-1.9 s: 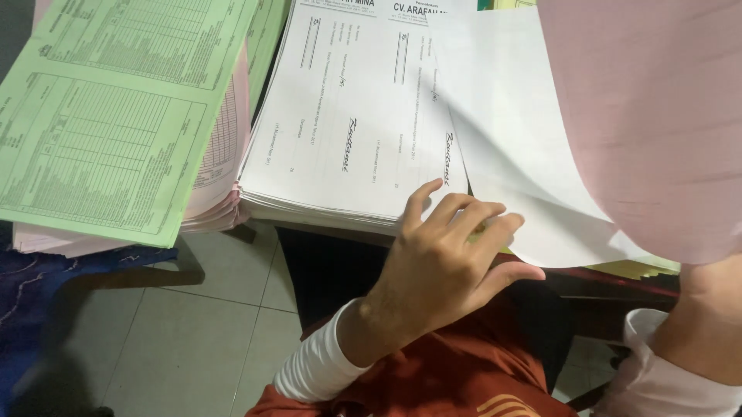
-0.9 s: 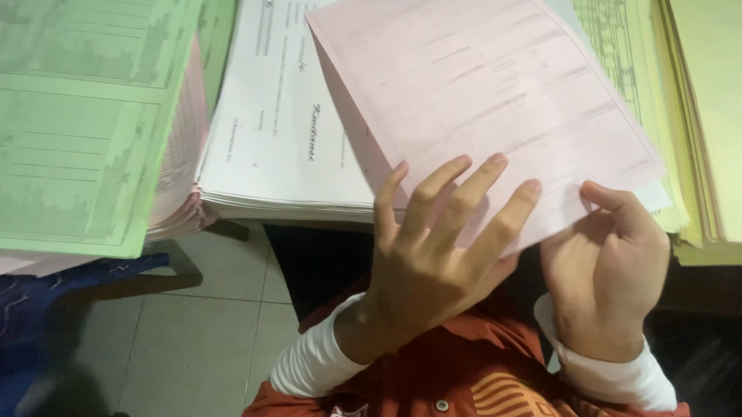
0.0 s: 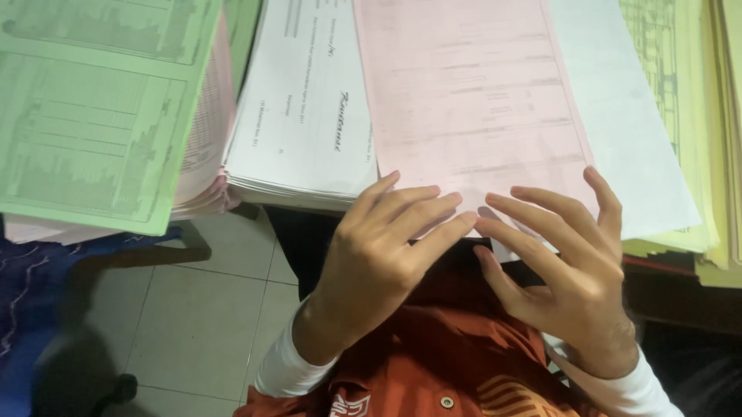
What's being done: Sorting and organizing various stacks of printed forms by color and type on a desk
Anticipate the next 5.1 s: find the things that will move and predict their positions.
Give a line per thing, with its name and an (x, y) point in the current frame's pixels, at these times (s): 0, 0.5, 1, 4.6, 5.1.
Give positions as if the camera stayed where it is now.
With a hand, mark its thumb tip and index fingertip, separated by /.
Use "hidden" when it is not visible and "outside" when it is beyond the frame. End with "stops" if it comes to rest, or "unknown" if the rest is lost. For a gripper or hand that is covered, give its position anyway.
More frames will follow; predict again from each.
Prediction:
single pink sheet: (470, 93) (96, 102) stops
stack of green forms: (99, 70) (99, 70) (114, 68) hidden hidden
stack of pink forms: (206, 139) (206, 139) (206, 139) (46, 85) (32, 70)
left hand: (457, 219)/(469, 213) (230, 204)/(199, 170) outside outside outside
right hand: (481, 237)/(476, 224) (498, 263)/(483, 219) (418, 66)/(376, 27) unknown

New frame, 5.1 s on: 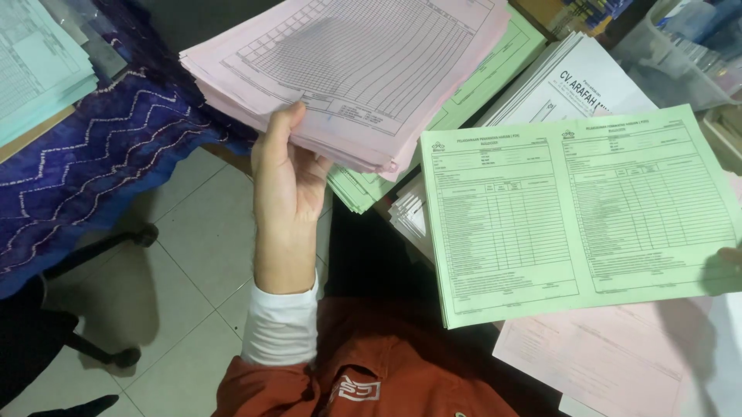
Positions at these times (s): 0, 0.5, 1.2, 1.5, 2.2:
stack of pink forms: (354, 58) (366, 71) (370, 63) (373, 74) (373, 70)
left hand: (300, 99)/(296, 100) (305, 113)/(305, 94) (319, 126)/(314, 103) (327, 138)/(311, 102) (311, 162)/(299, 109)

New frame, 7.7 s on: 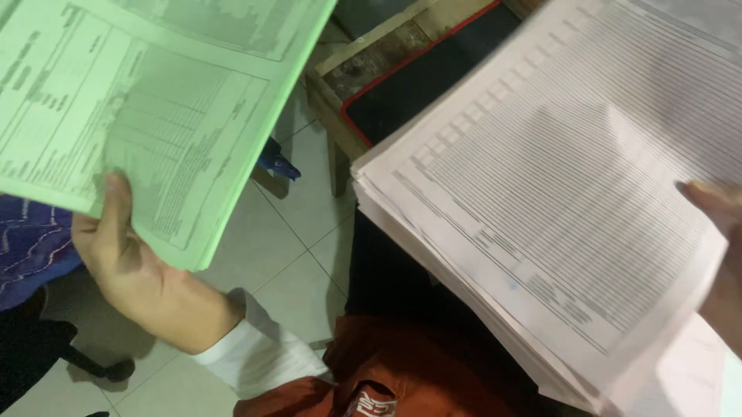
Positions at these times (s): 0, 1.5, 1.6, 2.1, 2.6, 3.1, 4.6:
stack of green forms: (162, 52) (205, 110) (196, 92) (323, 111) (345, 118) (343, 118) (349, 114)
stack of pink forms: (580, 185) outside stops
left hand: (112, 183)/(88, 158) (105, 238)/(109, 194) (133, 236)/(107, 211) (212, 153)/(214, 116) (204, 138)/(206, 114) (200, 144)/(195, 122) (235, 152)/(198, 116)
right hand: (673, 179)/(654, 190) (478, 36)/(479, 30) outside (449, 19)/(440, 13) outside/(430, 27) (430, 20)/(431, 26) (438, 43)/(447, 17)

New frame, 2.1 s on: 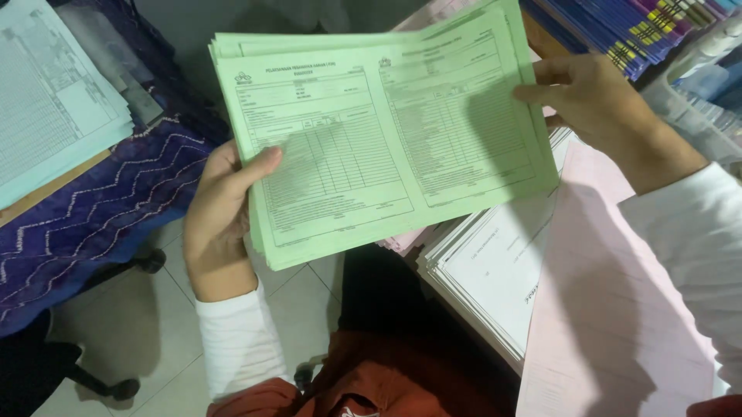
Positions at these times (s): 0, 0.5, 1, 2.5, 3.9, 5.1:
stack of green forms: (383, 139) (399, 150) (398, 149) (404, 149) (411, 136) (439, 50)
left hand: (280, 151)/(290, 120) (278, 138)/(283, 115) (272, 141)/(271, 119) (299, 157)/(278, 117) (307, 152)/(288, 121) (290, 100)/(235, 58)
right hand: (519, 89)/(513, 81) (518, 71)/(499, 89) (502, 85)/(501, 88) (503, 107)/(517, 85) (490, 91)/(495, 74) (590, 4)/outside

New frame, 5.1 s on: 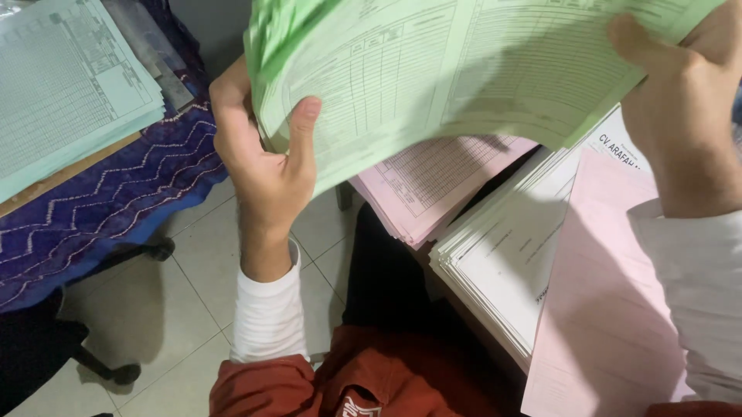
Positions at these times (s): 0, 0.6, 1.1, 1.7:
left hand: (311, 103)/(262, 61) (313, 80)/(264, 27) (341, 63)/(281, 15) (319, 77)/(263, 39)
right hand: (609, 27)/(633, 7) (624, 62)/(640, 68) (613, 37)/(658, 18) (615, 54)/(628, 54)

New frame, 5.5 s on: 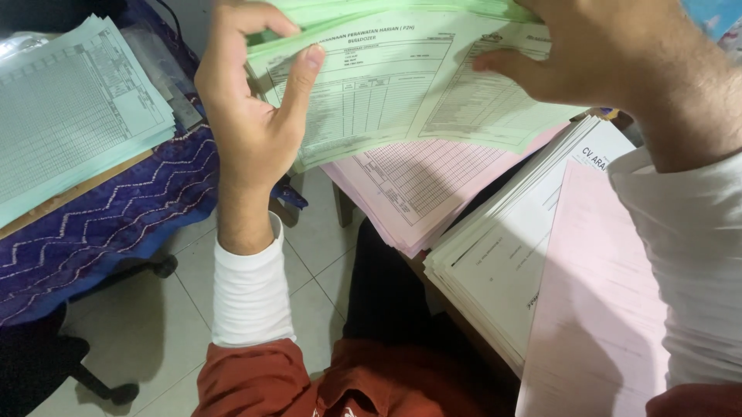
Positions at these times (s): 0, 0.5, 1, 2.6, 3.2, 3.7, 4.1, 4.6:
stack of green forms: (429, 81) (433, 74) (438, 71) (128, 107) (37, 138) (19, 145) (28, 146) (27, 143)
left hand: (311, 37)/(289, 36) (320, 75)/(302, 43) (325, 82)/(304, 49) unknown
right hand: (479, 65)/(539, 32) (522, 52)/(578, 8) (555, 61)/(581, 90) (200, 16)/(205, 3) (89, 61)/(105, 47) (87, 60)/(84, 62) (112, 68)/(89, 59) (109, 65)/(91, 46)

